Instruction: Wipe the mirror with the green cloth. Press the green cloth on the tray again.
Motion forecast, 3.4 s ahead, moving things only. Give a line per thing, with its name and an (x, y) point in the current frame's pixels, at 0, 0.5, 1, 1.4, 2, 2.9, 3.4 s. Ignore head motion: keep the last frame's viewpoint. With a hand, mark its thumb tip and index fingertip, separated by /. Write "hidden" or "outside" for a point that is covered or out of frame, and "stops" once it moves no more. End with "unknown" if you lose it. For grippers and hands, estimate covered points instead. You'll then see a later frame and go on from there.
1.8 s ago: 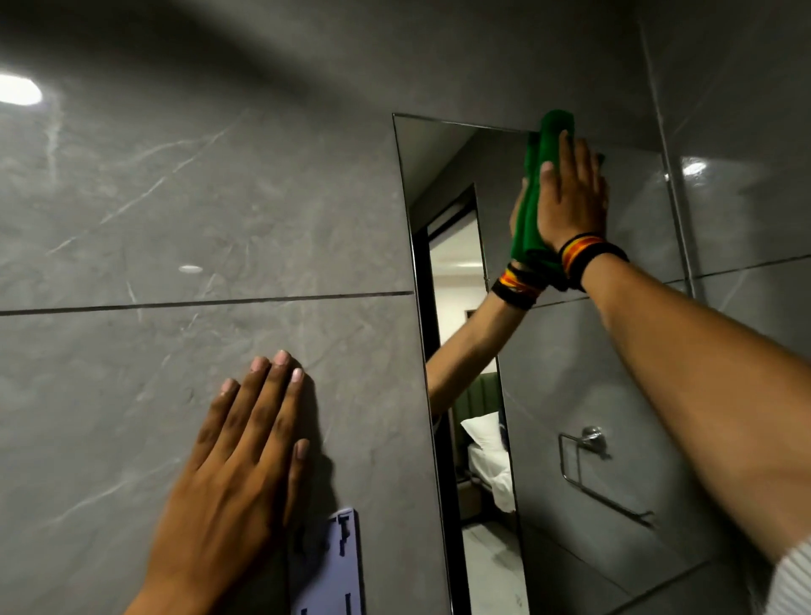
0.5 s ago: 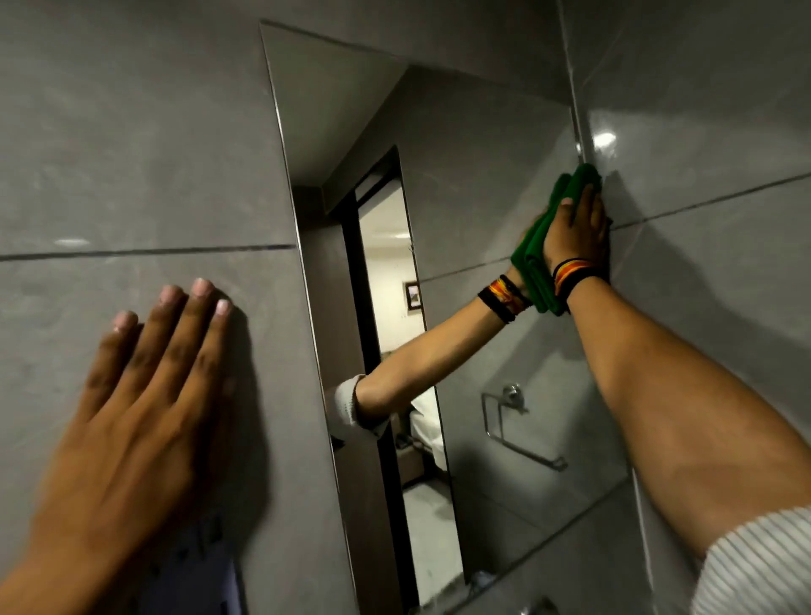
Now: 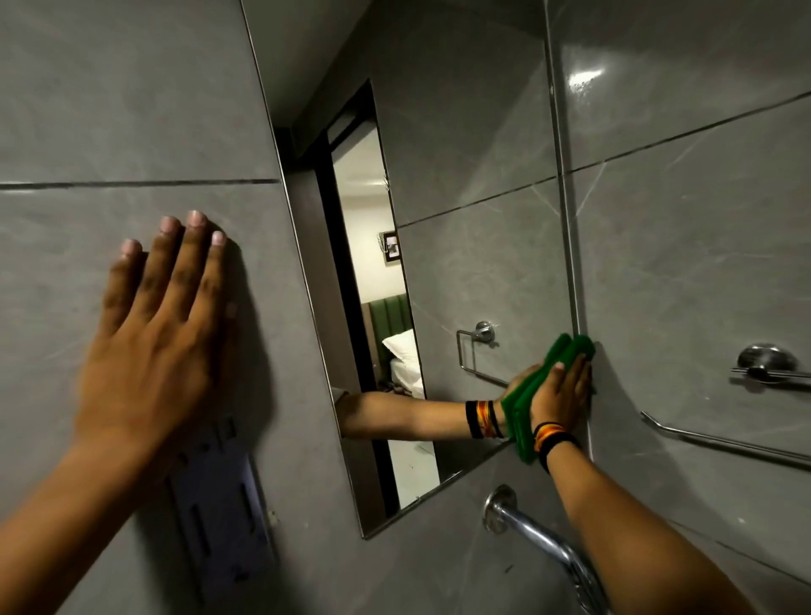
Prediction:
green cloth: (547, 397) (466, 425) (415, 437) (378, 258) (373, 195) outside outside
left hand: (225, 310)/(207, 235) (227, 310)/(206, 232) (215, 309)/(200, 230) (215, 307)/(198, 228) (215, 308)/(199, 233) outside outside
right hand: (562, 365)/(581, 356) (465, 403)/(486, 367) (391, 417)/(408, 366) (346, 235)/(363, 185) (353, 168)/(351, 117) outside outside/(15, 517)

